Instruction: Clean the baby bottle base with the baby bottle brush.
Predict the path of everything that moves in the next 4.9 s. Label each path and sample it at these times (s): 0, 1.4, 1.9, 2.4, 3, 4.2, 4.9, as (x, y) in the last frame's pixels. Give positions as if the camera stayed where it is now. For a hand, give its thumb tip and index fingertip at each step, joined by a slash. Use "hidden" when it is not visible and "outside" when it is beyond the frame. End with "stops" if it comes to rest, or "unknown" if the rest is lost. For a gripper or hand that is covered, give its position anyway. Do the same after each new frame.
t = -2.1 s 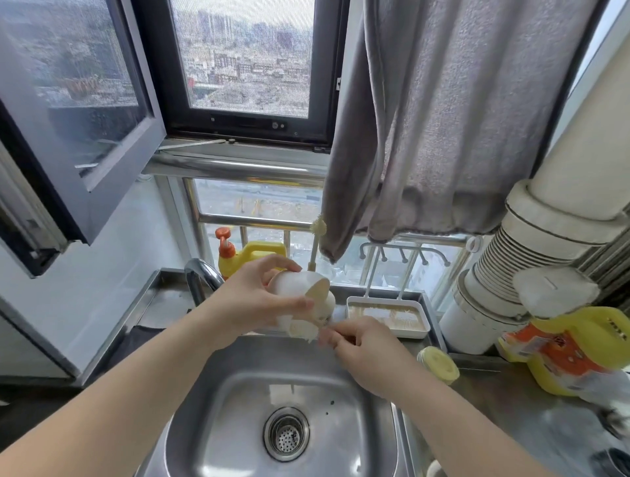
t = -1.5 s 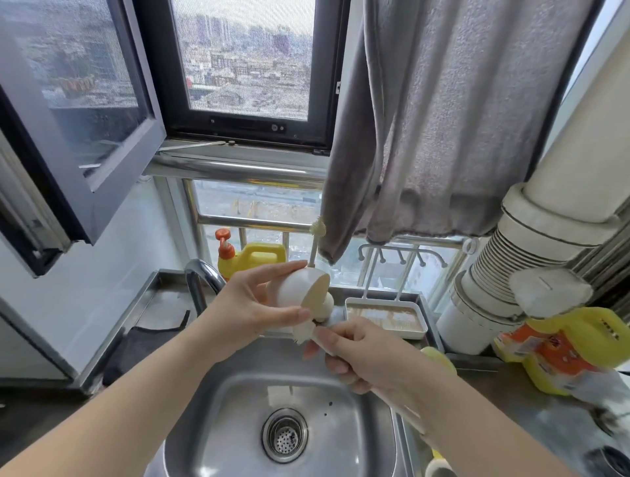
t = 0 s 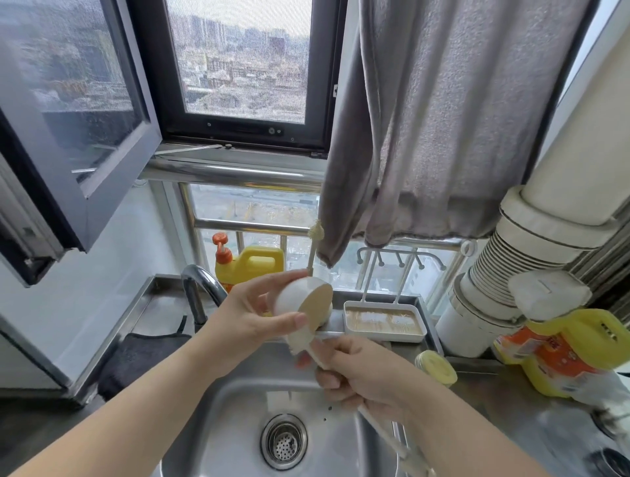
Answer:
white cup-shaped baby bottle base: (303, 299) (301, 290) (313, 300) (315, 294) (311, 284) (311, 283) (319, 285)
long-handled white baby bottle brush: (384, 433) (374, 425) (396, 402) (402, 414) (397, 409) (397, 403) (407, 414)
left hand: (312, 327)/(316, 277) (316, 322)/(305, 275) (320, 297)/(325, 277) (330, 321)/(322, 279) (330, 310)/(311, 269) (326, 309)/(309, 274) (312, 304)/(305, 247)
right hand: (305, 339)/(299, 366) (316, 309)/(312, 337) (319, 316)/(317, 351) (319, 328)/(317, 360) (316, 314)/(314, 347) (319, 313)/(316, 339) (328, 315)/(321, 347)

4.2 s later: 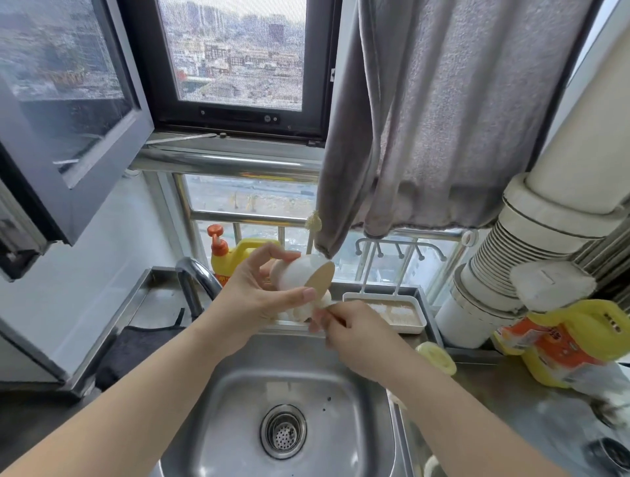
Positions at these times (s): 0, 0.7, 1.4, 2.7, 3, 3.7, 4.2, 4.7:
white cup-shaped baby bottle base: (304, 276) (314, 278) (312, 292) (298, 299) (300, 302) (306, 300) (290, 309) (296, 298)
long-handled white baby bottle brush: (394, 398) (403, 410) (327, 318) (367, 442) (454, 366) (394, 426) (466, 389) (383, 448)
left hand: (320, 303)/(303, 266) (305, 298)/(300, 239) (324, 301)/(314, 269) (319, 323)/(309, 279) (318, 319)/(315, 286) (300, 337)/(308, 264) (310, 328)/(311, 288) (313, 328)/(315, 273)
right hand: (315, 307)/(312, 333) (323, 309)/(316, 342) (327, 312)/(327, 345) (305, 320)/(299, 359) (326, 310)/(327, 314) (311, 317)/(310, 355) (322, 318)/(332, 336) (295, 335)/(294, 371)

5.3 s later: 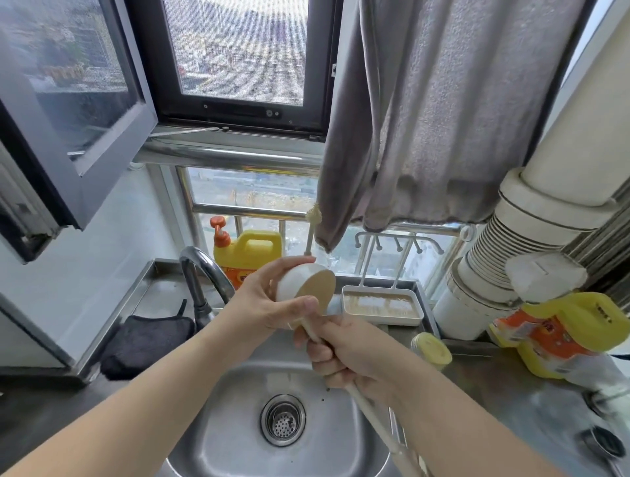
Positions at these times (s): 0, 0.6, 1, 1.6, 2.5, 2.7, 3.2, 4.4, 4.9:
white cup-shaped baby bottle base: (305, 285) (310, 284) (307, 288) (300, 311) (307, 300) (309, 301) (307, 296) (313, 279) (294, 299)
long-handled white baby bottle brush: (374, 419) (388, 403) (319, 315) (454, 367) (472, 380) (463, 360) (468, 365) (316, 305) (463, 352)
left hand: (322, 308)/(319, 262) (327, 309)/(326, 263) (334, 298)/(322, 268) (321, 308)/(320, 281) (318, 320)/(329, 272) (329, 324)/(333, 280) (328, 309)/(328, 270) (324, 296)/(323, 257) (305, 282)/(315, 276)
right hand: (301, 300)/(299, 340) (305, 300)/(306, 330) (311, 294)/(318, 316) (316, 315)/(329, 317) (322, 310)/(319, 318) (336, 310)/(321, 305) (319, 304)/(309, 308) (317, 294)/(319, 309) (323, 307)/(335, 302)

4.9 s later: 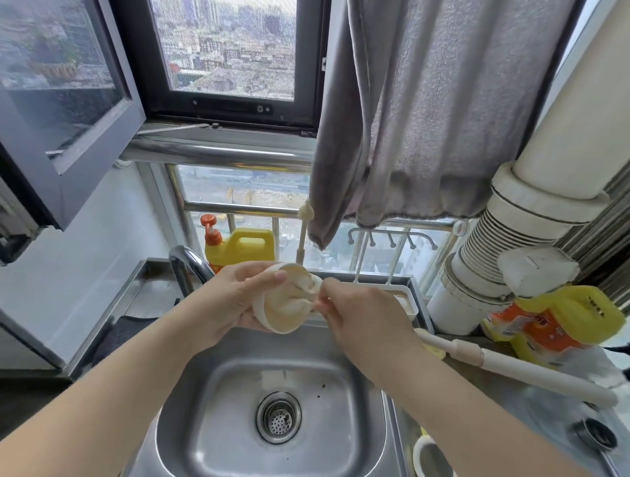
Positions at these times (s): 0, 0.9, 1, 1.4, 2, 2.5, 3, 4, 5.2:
white cup-shaped baby bottle base: (282, 298) (291, 285) (290, 286) (286, 285) (286, 278) (277, 298) (276, 295) (262, 311) (263, 310)
long-handled white baby bottle brush: (453, 348) (298, 302) (296, 304) (296, 297) (300, 300) (472, 388) (450, 353) (426, 344) (305, 296)
left hand: (292, 280)/(304, 273) (295, 325)/(292, 259) (291, 327)/(294, 258) (297, 318)/(301, 256) (296, 300)/(298, 253) (298, 306)/(293, 272) (288, 278)/(288, 280) (258, 281)/(269, 285) (265, 313)/(269, 307)
right hand: (312, 305)/(325, 299) (302, 304)/(303, 316) (298, 302)/(300, 317) (298, 297)/(296, 310) (294, 296)/(295, 310) (298, 304)/(298, 313) (313, 298)/(316, 302) (289, 358)/(271, 319) (323, 307)/(309, 285)

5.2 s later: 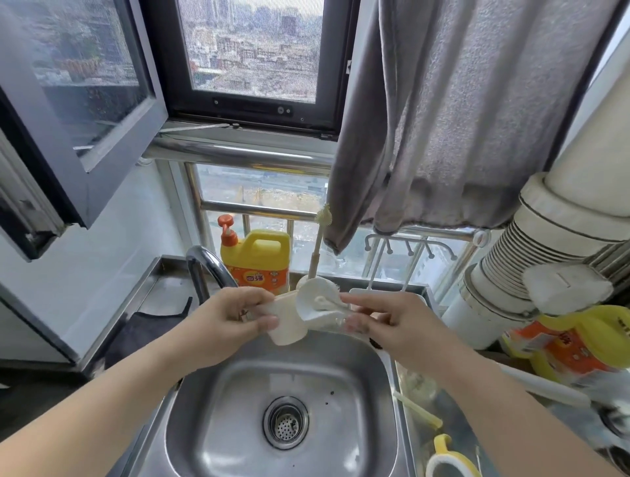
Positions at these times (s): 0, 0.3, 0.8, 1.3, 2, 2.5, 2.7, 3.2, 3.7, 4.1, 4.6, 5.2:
white cup-shaped baby bottle base: (282, 318) (285, 309) (284, 308) (279, 277) (280, 280) (282, 284) (286, 291) (291, 315) (303, 302) (307, 308) (292, 277) (248, 297)
long-handled white baby bottle brush: (327, 306) (330, 309) (318, 304) (325, 279) (319, 291) (337, 299) (319, 290) (331, 290) (350, 276) (337, 283) (339, 312) (293, 273)
left hand: (285, 321)/(288, 314) (280, 320)/(283, 305) (288, 314)/(292, 310) (282, 298)/(278, 282) (280, 295)/(285, 281) (257, 307)/(269, 281) (284, 313)/(287, 289) (295, 334)/(312, 297) (310, 328)/(317, 302) (317, 337)/(330, 297) (297, 327)/(306, 291) (253, 325)/(282, 288)
right hand: (344, 317)/(331, 295) (345, 321)/(331, 299) (328, 313)/(331, 319) (341, 287)/(341, 300) (333, 303)/(333, 319) (348, 308)/(354, 327) (334, 298)/(341, 320) (343, 301)/(343, 323) (364, 291)/(362, 313) (353, 290)/(350, 310) (358, 320)/(358, 336) (311, 287)/(311, 307)

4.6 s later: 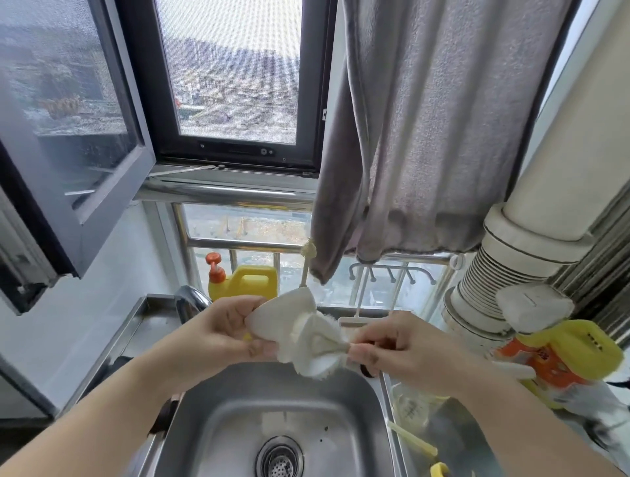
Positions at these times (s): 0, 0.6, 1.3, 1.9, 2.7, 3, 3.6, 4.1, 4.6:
white cup-shaped baby bottle base: (280, 317) (240, 338) (230, 358) (292, 334) (284, 332) (307, 356) (289, 341) (271, 332) (276, 332)
long-handled white baby bottle brush: (326, 345) (280, 311) (267, 337) (336, 316) (326, 339) (328, 323) (346, 332) (312, 332) (330, 349)
left hand: (286, 365)/(294, 328) (245, 366)/(271, 327) (233, 351)/(235, 351) (293, 356)/(290, 336) (312, 361)/(303, 337) (307, 370)/(312, 323) (288, 369)/(287, 334) (290, 367)/(291, 323) (277, 371)/(277, 323)
right hand: (343, 352)/(344, 368) (298, 324)/(298, 343) (284, 347)/(280, 373) (350, 330)/(344, 347) (345, 348)/(353, 370) (348, 332)/(355, 354) (361, 339)/(370, 360) (333, 340)/(341, 355) (346, 356)/(354, 376)

